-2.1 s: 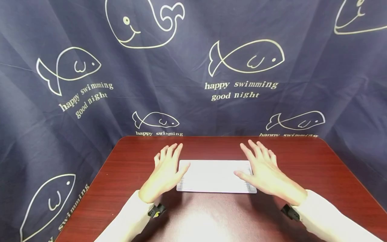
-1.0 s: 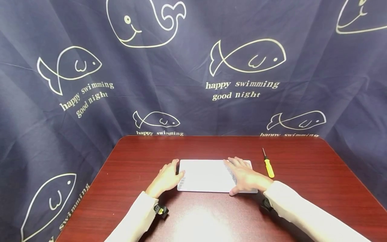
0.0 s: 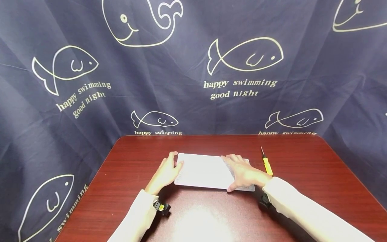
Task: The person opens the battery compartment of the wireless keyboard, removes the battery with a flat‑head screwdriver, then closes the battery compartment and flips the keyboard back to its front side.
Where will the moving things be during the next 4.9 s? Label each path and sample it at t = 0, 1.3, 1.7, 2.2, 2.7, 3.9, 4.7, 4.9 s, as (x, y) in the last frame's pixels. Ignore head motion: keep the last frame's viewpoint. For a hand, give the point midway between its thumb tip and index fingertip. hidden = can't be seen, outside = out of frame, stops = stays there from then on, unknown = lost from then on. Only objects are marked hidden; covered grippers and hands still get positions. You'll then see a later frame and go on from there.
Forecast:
white wireless keyboard: (214, 172) (195, 154) (191, 153) (195, 153) (197, 153) (210, 151) (220, 153) (223, 153)
left hand: (184, 158) (175, 127) (180, 129) (193, 129) (194, 128) (209, 147) (214, 163) (214, 166)
right hand: (228, 174) (208, 165) (201, 165) (206, 160) (209, 151) (219, 133) (237, 137) (240, 138)

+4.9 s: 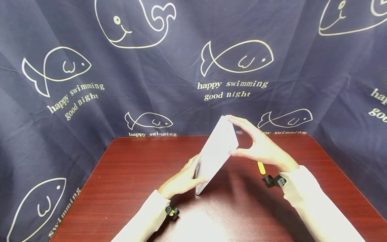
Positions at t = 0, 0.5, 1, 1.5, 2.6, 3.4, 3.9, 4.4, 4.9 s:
white wireless keyboard: (216, 153) (220, 154) (217, 158) (215, 167) (213, 170) stops
left hand: (209, 166) (205, 171) (197, 168) (192, 170) (189, 172) stops
right hand: (233, 137) (243, 140) (247, 149) (245, 166) (242, 172) (232, 156) stops

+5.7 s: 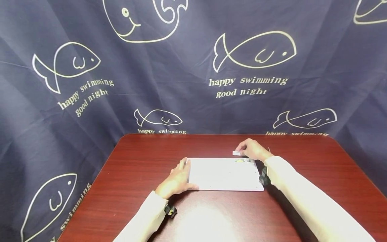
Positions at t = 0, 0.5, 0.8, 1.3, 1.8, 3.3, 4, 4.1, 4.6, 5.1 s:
yellow-handled screwdriver: (276, 160) (276, 160) (276, 160) (276, 167) (276, 168) (261, 162) (250, 155) stops
right hand: (243, 153) (246, 148) (260, 151) (275, 164) (279, 167) (271, 146) (258, 143) stops

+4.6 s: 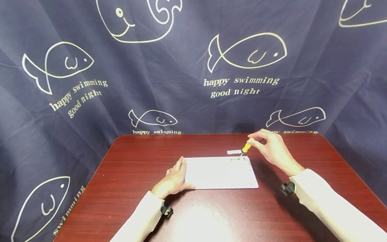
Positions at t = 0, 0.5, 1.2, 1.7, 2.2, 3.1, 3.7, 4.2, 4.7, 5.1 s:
yellow-handled screwdriver: (247, 147) (245, 147) (248, 147) (254, 148) (256, 150) (250, 147) (246, 149) (255, 149) (257, 150) (257, 151)
right hand: (252, 140) (251, 141) (254, 140) (267, 140) (271, 142) (260, 140) (254, 143) (268, 141) (272, 142) (273, 144)

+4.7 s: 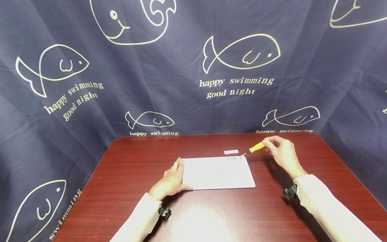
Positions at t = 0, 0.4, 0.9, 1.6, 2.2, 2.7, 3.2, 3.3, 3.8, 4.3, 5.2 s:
yellow-handled screwdriver: (253, 149) (254, 150) (251, 148) (251, 149) (253, 149) (255, 145) (265, 153) (265, 155) (266, 163) (267, 163) (261, 162)
right hand: (268, 141) (269, 144) (265, 142) (267, 142) (267, 143) (272, 142) (280, 155) (279, 161) (275, 172) (275, 170) (265, 167)

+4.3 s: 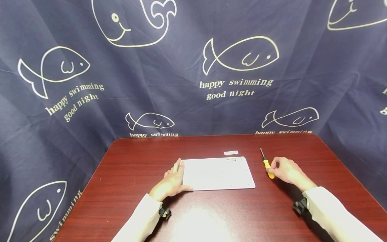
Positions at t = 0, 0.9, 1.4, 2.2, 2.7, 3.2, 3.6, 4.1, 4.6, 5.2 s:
white wireless keyboard: hidden hidden (217, 173) (218, 174) (209, 176) stops
right hand: (275, 171) (264, 168) (265, 168) (249, 172) (245, 175) stops

